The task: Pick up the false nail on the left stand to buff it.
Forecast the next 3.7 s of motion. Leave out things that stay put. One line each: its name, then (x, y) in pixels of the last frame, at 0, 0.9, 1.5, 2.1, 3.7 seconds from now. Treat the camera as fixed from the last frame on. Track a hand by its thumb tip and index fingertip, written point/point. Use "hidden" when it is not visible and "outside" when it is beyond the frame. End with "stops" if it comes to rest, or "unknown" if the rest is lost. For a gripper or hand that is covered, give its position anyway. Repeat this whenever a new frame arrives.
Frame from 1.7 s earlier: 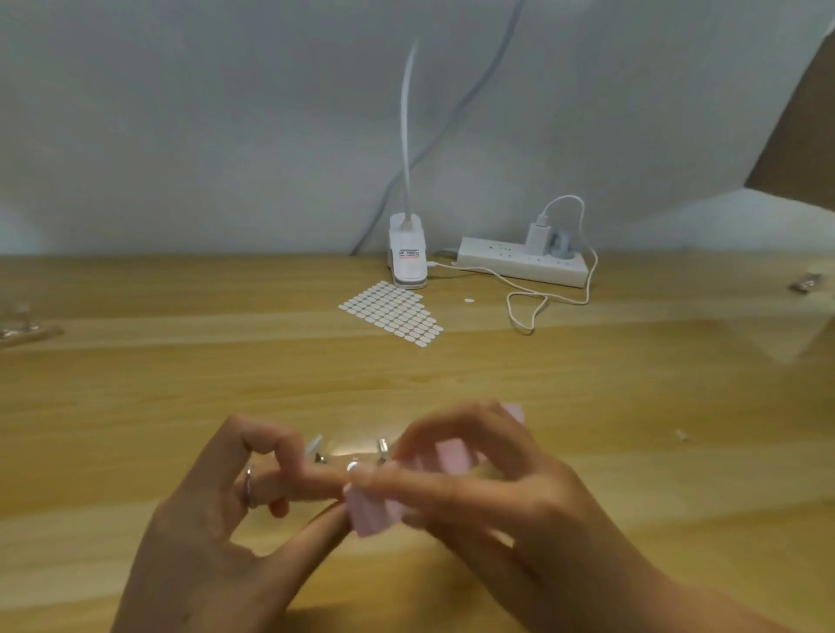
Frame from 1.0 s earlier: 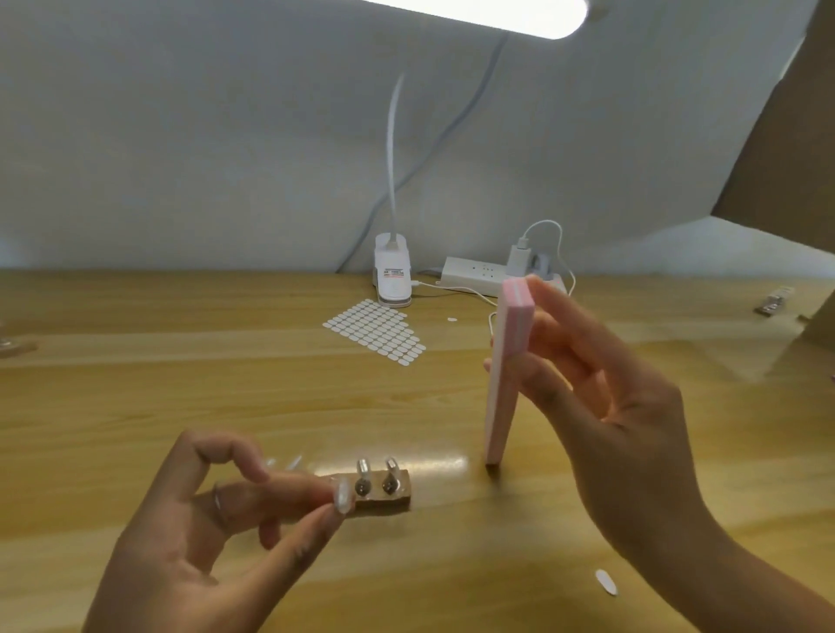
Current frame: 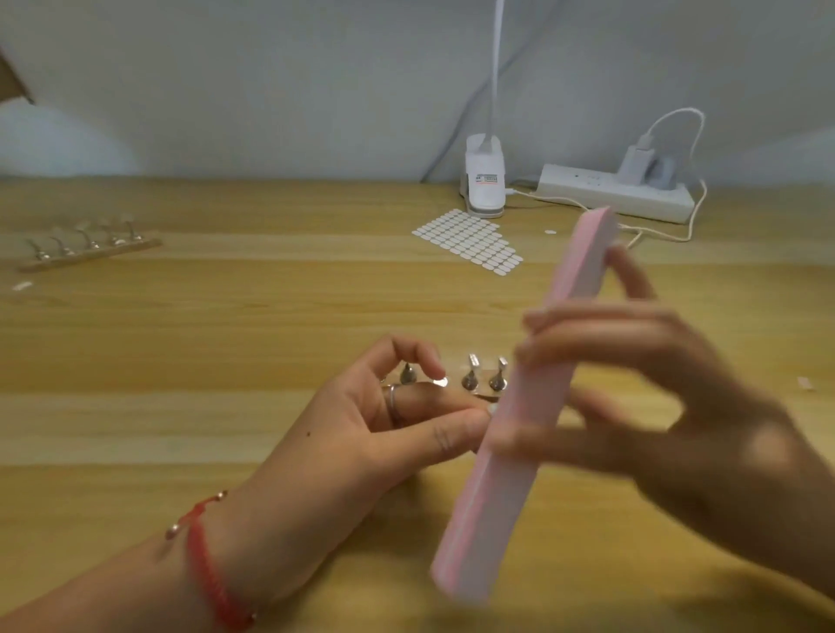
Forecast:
pink nail buffer block: (528, 402) (524, 375) (555, 319) (511, 389) hidden
left hand: (490, 439)/(436, 381) (511, 417)/(419, 371) (502, 425)/(419, 375) (502, 450)/(412, 374) unknown
right hand: (533, 393)/(486, 394) (535, 371)/(472, 378) (579, 324)/(513, 321) (534, 375)/(476, 376) unknown

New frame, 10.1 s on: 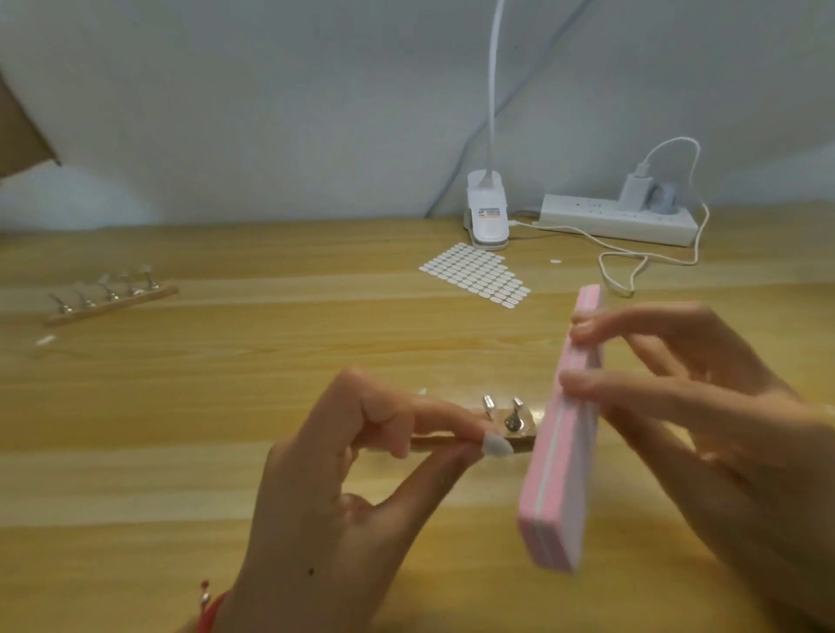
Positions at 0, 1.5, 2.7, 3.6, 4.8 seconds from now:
pink nail buffer block: (568, 424) (604, 345) (596, 347) (575, 363) (556, 403)
false nail on metal holder: (497, 445) (460, 395) stops
false nail on metal holder: (489, 406) (489, 406) (499, 379) (486, 402) hidden
left hand: (497, 439)/(407, 440) (477, 406)/(470, 319) (533, 380)/(480, 334) (519, 435)/(428, 390) (522, 454)/(455, 402)
right hand: (595, 392)/(560, 357) (639, 346)/(605, 305) (633, 352)/(598, 312) (623, 367)/(573, 318) (612, 392)/(534, 386)

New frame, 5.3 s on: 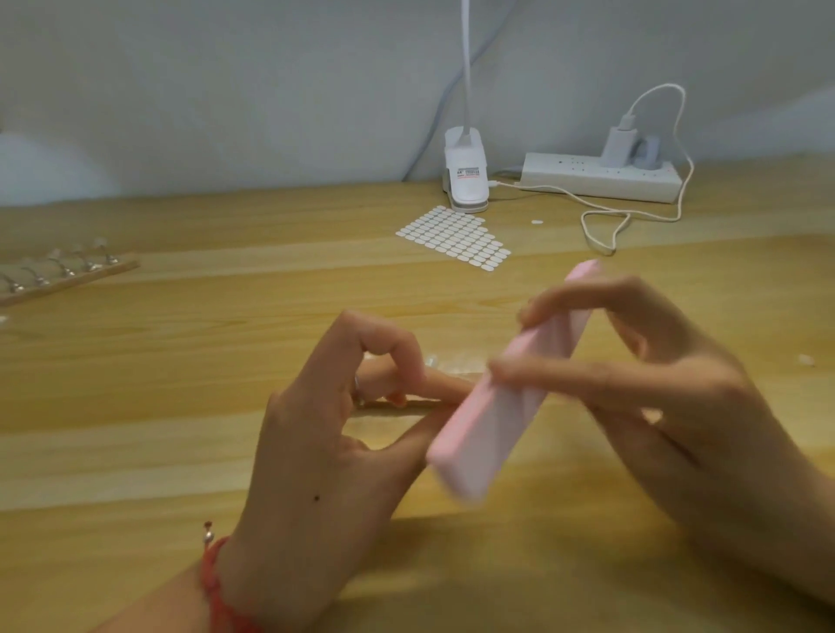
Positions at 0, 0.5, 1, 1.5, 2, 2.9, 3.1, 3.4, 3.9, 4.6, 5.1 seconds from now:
pink nail buffer block: (515, 380) (503, 401) (510, 392) (506, 389) (515, 378) (568, 345) (582, 303) (582, 296) (522, 368) (678, 196) (647, 386)
false nail on metal holder: hidden hidden hidden hidden hidden (500, 396) (501, 400) (502, 397) (492, 393) (479, 387) (476, 385)
left hand: (489, 419)/(424, 372) (491, 423)/(422, 374) (497, 432)/(436, 385) (486, 429)/(428, 373) (487, 416)/(424, 371) (502, 420)/(434, 364) (506, 411)/(435, 372) (496, 416)/(429, 374) (511, 413)/(414, 364) (461, 394)/(394, 362) (476, 397)/(404, 358)
right hand: (569, 369)/(489, 363) (561, 379)/(477, 381) (552, 369)/(492, 355) (562, 378)/(482, 373) (570, 373)/(484, 370) (591, 328)/(543, 329) (595, 305)/(537, 315) (580, 311)/(526, 321) (530, 371)/(467, 386) (643, 247)/(665, 164) (581, 315)/(584, 279)

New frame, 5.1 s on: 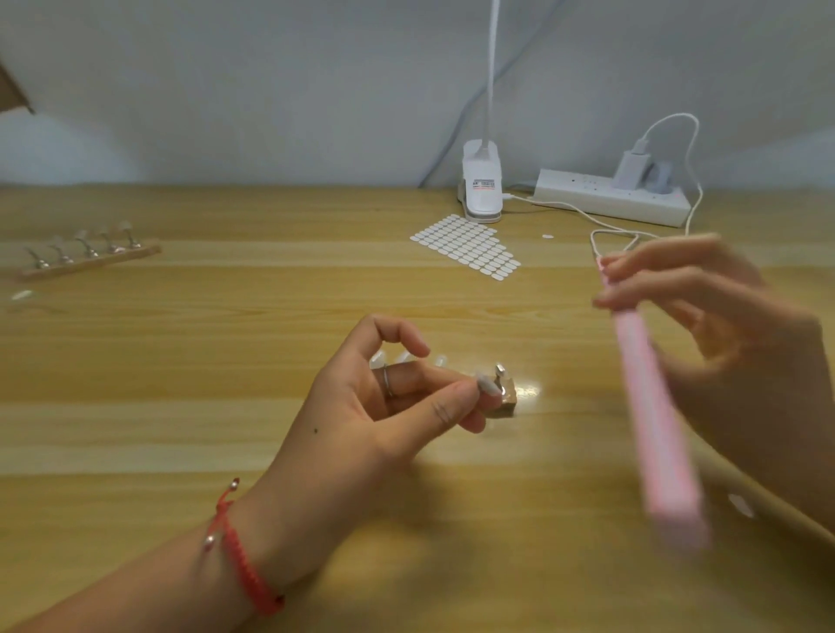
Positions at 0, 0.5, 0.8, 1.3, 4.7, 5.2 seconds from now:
pink nail buffer block: (648, 398) (517, 492) (492, 497) (472, 519) hidden (497, 341)
left hand: (488, 396)/(420, 356) (528, 426)/(447, 368) (505, 415)/(450, 369) (514, 417)/(452, 377) unknown
right hand: (589, 327)/(595, 293) (547, 396)/(490, 380) (527, 415)/(476, 410) (525, 431)/(469, 439) unknown

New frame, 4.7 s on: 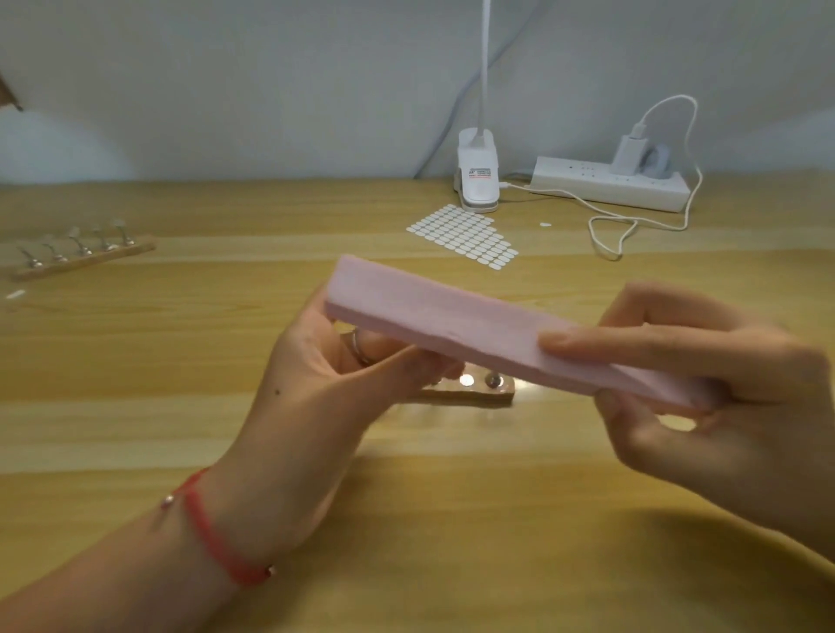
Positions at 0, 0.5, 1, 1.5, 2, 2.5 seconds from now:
pink nail buffer block: hidden (492, 328) (491, 360) (557, 245) (486, 357) (475, 339)

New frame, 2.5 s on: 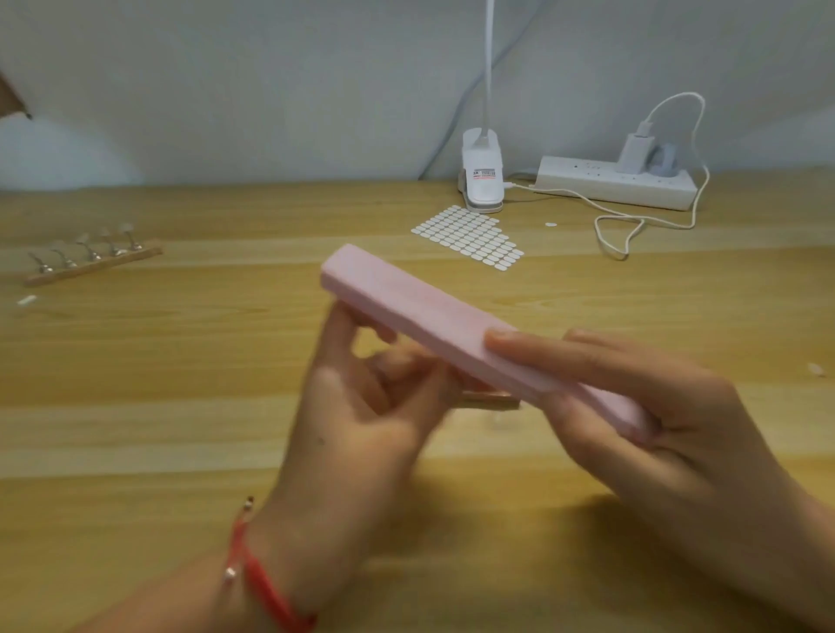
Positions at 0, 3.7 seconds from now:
pink nail buffer block: (483, 342) (466, 320)
left hand: (465, 369)/(411, 318) (552, 403)/(440, 403)
right hand: (562, 426)/(509, 371) (542, 359)/(481, 326)

